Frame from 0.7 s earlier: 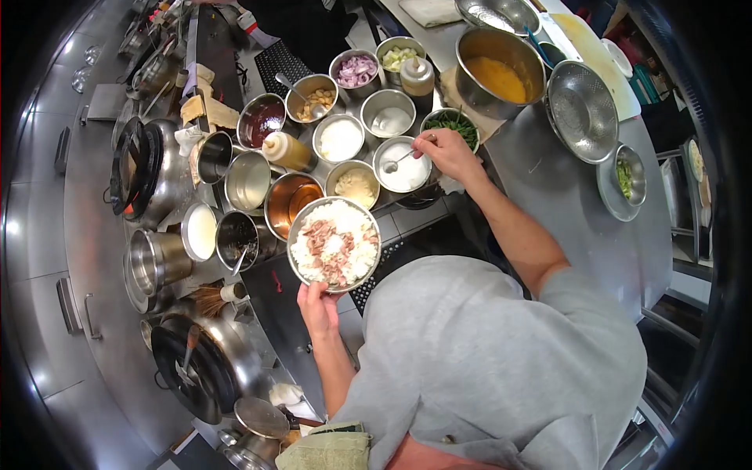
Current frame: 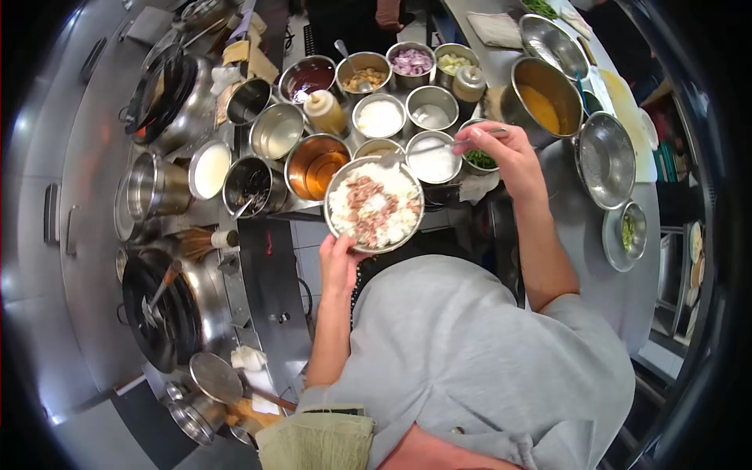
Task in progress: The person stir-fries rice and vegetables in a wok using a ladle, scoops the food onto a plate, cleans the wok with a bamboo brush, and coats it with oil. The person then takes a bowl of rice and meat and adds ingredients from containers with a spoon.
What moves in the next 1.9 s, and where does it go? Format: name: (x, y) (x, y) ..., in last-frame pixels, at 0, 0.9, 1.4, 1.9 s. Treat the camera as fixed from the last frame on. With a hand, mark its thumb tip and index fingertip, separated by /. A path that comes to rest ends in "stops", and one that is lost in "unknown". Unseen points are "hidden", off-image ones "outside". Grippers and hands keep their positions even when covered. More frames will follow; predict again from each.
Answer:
metal bowl of rice and meat: (374, 204) (326, 244) (338, 227) (348, 236)
small metal spoon: (416, 153) (385, 166) (388, 165) (392, 165)
left hand: (350, 238)/(351, 227) (312, 279)/(311, 262) (322, 263)/(321, 240) (330, 271)/(331, 254)
right hand: (477, 127)/(462, 133) (405, 144)/(402, 150) (438, 133)/(428, 139) (401, 151)/(402, 147)

